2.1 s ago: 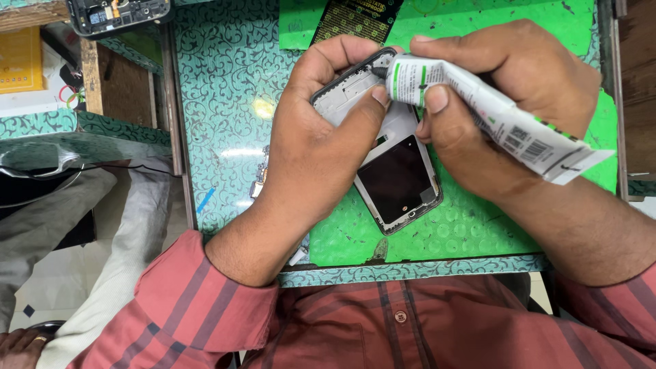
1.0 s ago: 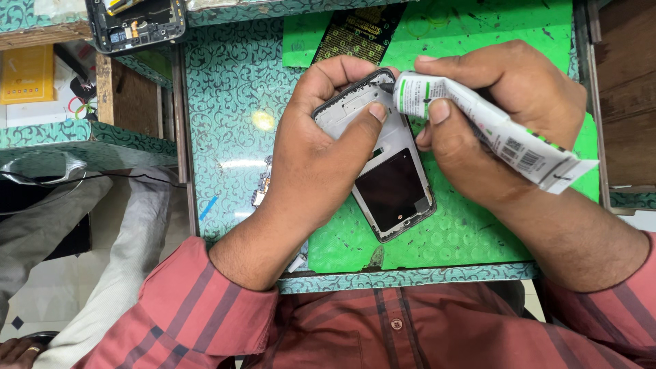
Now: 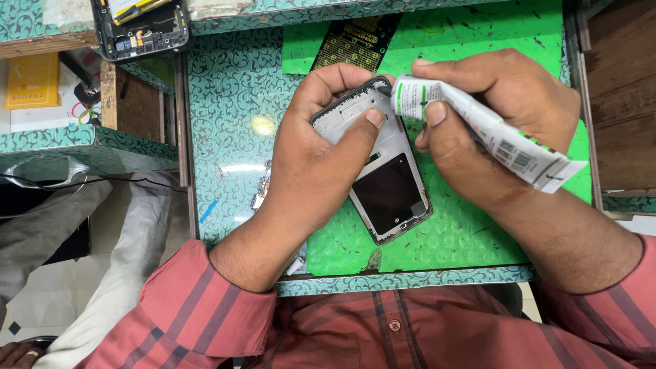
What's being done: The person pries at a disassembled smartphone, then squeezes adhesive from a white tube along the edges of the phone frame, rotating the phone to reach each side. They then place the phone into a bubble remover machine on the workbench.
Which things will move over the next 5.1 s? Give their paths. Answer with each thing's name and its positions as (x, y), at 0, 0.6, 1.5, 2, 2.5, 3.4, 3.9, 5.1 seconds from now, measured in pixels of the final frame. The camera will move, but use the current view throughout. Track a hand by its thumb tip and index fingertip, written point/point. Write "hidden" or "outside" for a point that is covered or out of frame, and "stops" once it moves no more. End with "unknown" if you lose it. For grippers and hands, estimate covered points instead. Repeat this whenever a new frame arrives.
white and green adhesive tube: (485, 126) (487, 123) (489, 124) (491, 121) (495, 121) (478, 125) (479, 126) (468, 129)
right hand: (432, 97)/(431, 78) (435, 92)/(434, 75) (439, 93)/(437, 77) (446, 87)/(442, 74) (447, 87)/(444, 75) (439, 92)/(434, 77) (435, 96)/(431, 80) (423, 99)/(426, 86)

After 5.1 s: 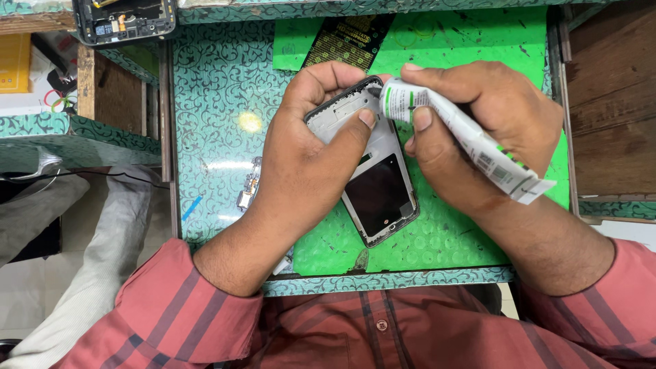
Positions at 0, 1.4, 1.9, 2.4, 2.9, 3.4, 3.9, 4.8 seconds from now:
white and green adhesive tube: (461, 129) (458, 136) (460, 130) (451, 135) (443, 133) (446, 135) (443, 140) (461, 126)
right hand: (418, 98)/(422, 85) (415, 103)/(418, 86) (411, 106)/(409, 82) (401, 106)/(404, 85) (397, 107)/(399, 85) (396, 107)/(398, 88) (397, 111)/(399, 90) (412, 99)/(415, 87)

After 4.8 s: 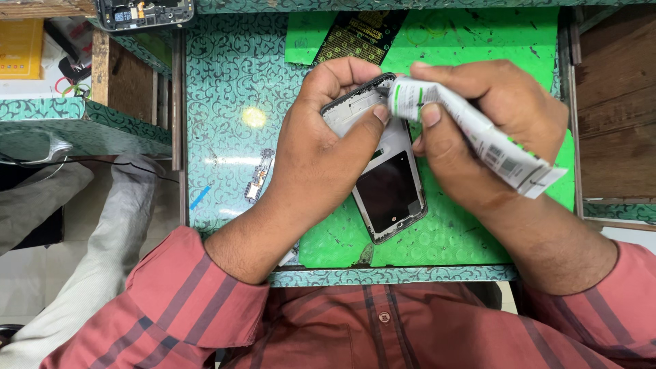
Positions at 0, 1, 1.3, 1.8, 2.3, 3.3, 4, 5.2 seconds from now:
white and green adhesive tube: (474, 125) (479, 126) (483, 125) (490, 119) (483, 122) (487, 123) (484, 123) (461, 140)
left hand: (382, 114)/(375, 74) (381, 114)/(372, 77) (381, 114)/(372, 77) (378, 113)/(372, 77) (376, 110)/(369, 73) (372, 113)/(365, 80) (372, 115)/(363, 86) (380, 116)/(368, 86)
right hand: (426, 97)/(430, 85) (437, 93)/(438, 80) (443, 92)/(440, 78) (447, 87)/(446, 75) (453, 93)/(448, 77) (461, 100)/(452, 84) (458, 104)/(453, 88) (435, 113)/(433, 92)

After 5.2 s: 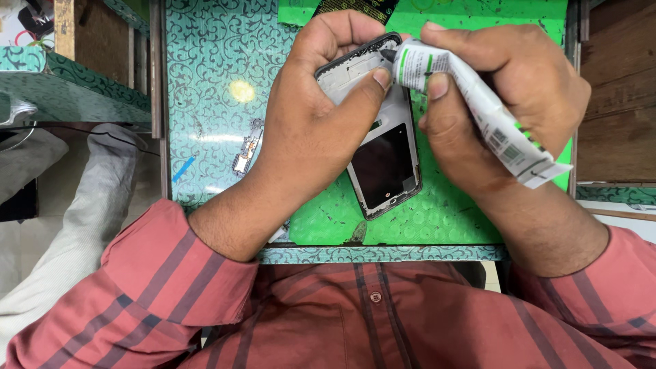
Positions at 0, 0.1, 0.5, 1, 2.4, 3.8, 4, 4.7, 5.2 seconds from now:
silver and black smartphone frame: (372, 127) (373, 127) (373, 125) (373, 125) (375, 129) (367, 105) (379, 88) (389, 82) (406, 97)
white and green adhesive tube: (477, 100) (489, 95) (494, 94) (496, 92) (538, 100) (644, 19) (605, 36) (539, 102) (509, 113)
left hand: (385, 75)/(374, 39) (381, 77)/(371, 43) (379, 78)/(370, 45) (382, 74)/(373, 38) (389, 78)/(381, 45) (383, 53)/(370, 10) (377, 46)/outside (375, 46)/outside (400, 62)/outside
right hand: (450, 69)/(449, 44) (449, 67)/(450, 44) (465, 70)/(461, 48) (467, 62)/(466, 43) (485, 73)/(501, 41) (599, 4)/(563, 5) (563, 24)/outside (431, 102)/(525, 15) (409, 122)/(500, 38)

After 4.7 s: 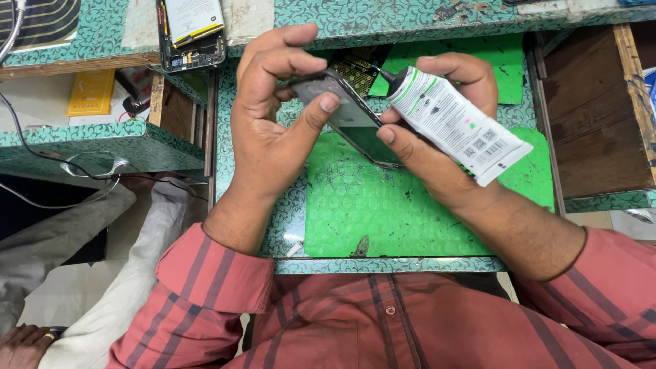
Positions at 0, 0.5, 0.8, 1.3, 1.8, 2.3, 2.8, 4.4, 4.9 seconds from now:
silver and black smartphone frame: (348, 119) (364, 127) (366, 133) (364, 130) (374, 141) stops
white and green adhesive tube: (453, 123) (435, 132) (485, 126) (482, 127) (489, 139) (490, 139) (485, 142) (480, 145) (480, 143)
left hand: (334, 99)/(314, 74) (356, 106)/(327, 54) (360, 119)/(332, 62) (367, 116)/(331, 77) (366, 133)/(341, 103) (367, 132)/(344, 108) stops
right hand: (384, 130)/(428, 72) (371, 144)/(414, 87) (424, 121)/(444, 75) (426, 120)/(445, 79) (436, 129)/(444, 99) (432, 131)/(424, 104) (421, 130)/(420, 104) stops

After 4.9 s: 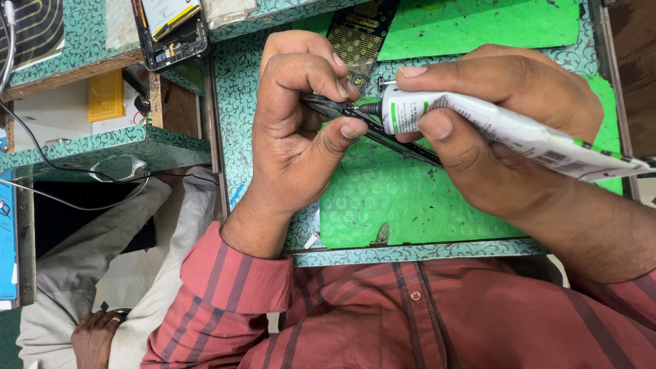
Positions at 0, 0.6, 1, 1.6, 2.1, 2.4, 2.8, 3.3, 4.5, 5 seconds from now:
silver and black smartphone frame: (378, 134) (378, 133) (378, 133) (378, 134) (378, 133) (377, 134) (378, 120) (366, 143) (365, 153) (363, 154)
white and green adhesive tube: (509, 128) (507, 130) (507, 128) (508, 129) (513, 130) (544, 103) (539, 81) (557, 53) (492, 94) (490, 92)
right hand: (423, 116)/(422, 86) (422, 114)/(425, 85) (428, 112)/(424, 84) (428, 114)/(424, 85) (429, 113)/(424, 80) (474, 95)/(468, 49) (488, 63)/(471, 34) (493, 59)/(507, 17) (425, 79)/(425, 52) (428, 76)/(426, 54)

